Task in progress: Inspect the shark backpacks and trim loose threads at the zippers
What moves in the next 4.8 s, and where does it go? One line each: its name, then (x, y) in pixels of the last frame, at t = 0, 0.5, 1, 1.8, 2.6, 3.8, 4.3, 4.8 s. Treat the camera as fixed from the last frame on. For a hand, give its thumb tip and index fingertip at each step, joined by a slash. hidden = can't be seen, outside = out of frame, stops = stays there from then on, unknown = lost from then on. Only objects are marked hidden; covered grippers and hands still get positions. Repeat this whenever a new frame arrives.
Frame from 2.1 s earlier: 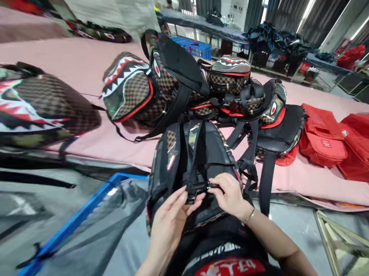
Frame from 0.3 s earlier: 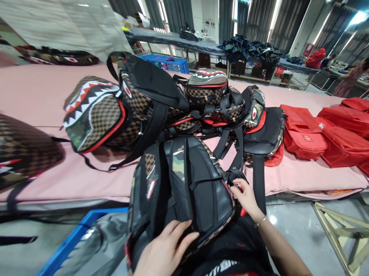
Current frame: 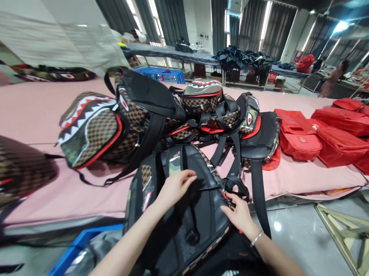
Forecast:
checkered shark backpack with black back panel: (176, 211) (181, 193) (179, 189) (170, 194) (175, 198) (167, 198) (167, 199) (168, 202)
red-handled thread snips: (229, 203) (239, 197) (206, 156) (209, 159) (235, 188) (143, 168) stops
left hand: (194, 178)/(194, 176) (198, 152)/(196, 151) (196, 151)/(194, 153) (201, 157)/(199, 165) (145, 160)/(143, 164) (132, 166)/(134, 168) stops
right hand: (223, 209)/(224, 195) (228, 184)/(224, 183) (206, 157)/(206, 156) (211, 155)/(210, 161) (229, 187)/(231, 189) (141, 171)/(145, 167) stops

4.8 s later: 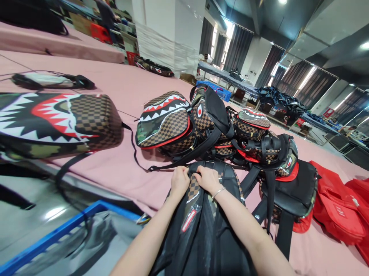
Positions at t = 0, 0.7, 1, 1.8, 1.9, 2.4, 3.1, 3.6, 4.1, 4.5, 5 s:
checkered shark backpack with black back panel: (203, 221) (205, 238) (206, 241) (207, 242) (207, 242) (207, 241) (206, 241) (206, 242) stops
red-handled thread snips: (197, 174) (230, 238) (226, 238) (221, 223) (221, 222) (220, 220) (220, 214) (220, 208) (224, 195) (216, 187) (213, 181)
left hand: (188, 167)/(187, 169) (200, 225)/(199, 216) (201, 227)/(198, 214) (204, 226)/(200, 213) (203, 226)/(200, 213) (204, 226)/(200, 214) (204, 227)/(200, 214) (203, 226)/(200, 215) (203, 229)/(199, 212) stops
right hand: (196, 174)/(198, 173) (216, 211)/(217, 213) (215, 219)/(215, 220) (213, 219)/(214, 218) (213, 219)/(214, 218) (214, 219)/(214, 217) (215, 214)/(215, 213) (212, 210)/(212, 210) (217, 201)/(217, 200) (212, 199)/(209, 196) (210, 194)/(208, 192)

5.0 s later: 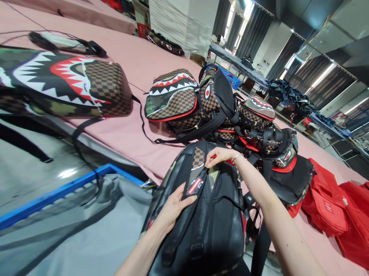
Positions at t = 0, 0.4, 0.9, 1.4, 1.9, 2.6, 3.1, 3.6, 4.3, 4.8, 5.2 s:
red-handled thread snips: (212, 159) (207, 162) (205, 164) (204, 165) (202, 167) (211, 167) (208, 168) (209, 166) (203, 173) (208, 181) (208, 196)
left hand: (198, 196)/(196, 182) (198, 195)/(196, 182) (198, 196)/(196, 182) (198, 195)/(196, 182) (198, 195)/(196, 182) (194, 193)/(195, 184) (195, 194)/(196, 186) (196, 193)/(198, 187) (197, 194)/(197, 187) (192, 191)/(186, 182) (185, 190)/(183, 192)
right hand: (208, 169)/(206, 167) (206, 173)/(203, 170) (202, 177)/(200, 174) (203, 177)/(200, 174) (199, 181)/(198, 178) (207, 169)/(206, 165) (203, 172)/(202, 170) (205, 172)/(204, 169) (199, 181)/(196, 179) (204, 184)/(202, 181) (203, 200)/(204, 192)

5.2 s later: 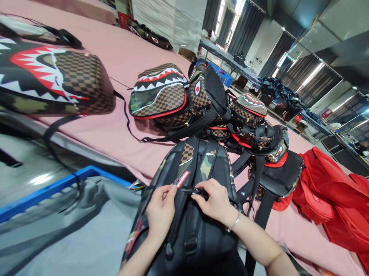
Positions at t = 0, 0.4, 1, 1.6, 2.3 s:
red-handled thread snips: (199, 192) (197, 197) (191, 192) (200, 218) (206, 220)
left hand: (175, 188)/(173, 190) (178, 188)/(175, 190) (178, 187)/(176, 191) (180, 189)/(181, 187) (191, 187)/(192, 187)
right hand: (194, 196)/(196, 189) (192, 200)/(194, 194) (190, 199)/(190, 196) (190, 192)/(194, 192) (197, 192)/(200, 195)

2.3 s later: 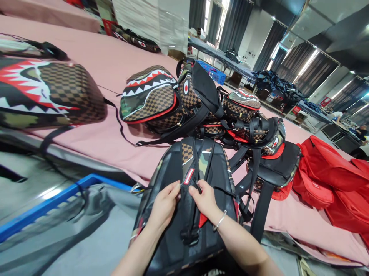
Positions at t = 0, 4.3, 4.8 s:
checkered shark backpack with black back panel: (187, 203) (238, 192) (245, 192)
red-handled thread snips: (202, 213) hidden (279, 182)
left hand: (183, 183)/(186, 184) (249, 149)/(243, 148) (240, 141)/(238, 146)

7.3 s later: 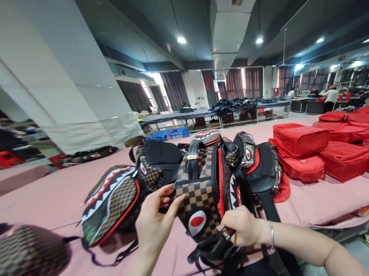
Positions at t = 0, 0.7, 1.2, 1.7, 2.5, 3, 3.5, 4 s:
checkered shark backpack with black back panel: (208, 203) (207, 206) (210, 206) (195, 207) (172, 210) (174, 213) stops
red-handled thread snips: (228, 232) (195, 183) (215, 179) (246, 177) (209, 189) (211, 188) (205, 175) (195, 187)
left hand: (182, 196)/(172, 187) (177, 183)/(176, 187) (183, 174)/(180, 166) (150, 176)/(154, 168) (165, 185)/(165, 181) (187, 193)/(178, 195) (180, 190)/(180, 195) (180, 188)/(177, 190)
right hand: (226, 230)/(222, 232) (194, 188)/(201, 182) (207, 185)/(212, 180) (237, 171)/(236, 170) (184, 176)/(186, 172) (187, 173)/(190, 178) (199, 177)/(202, 171) (195, 194)/(198, 190)

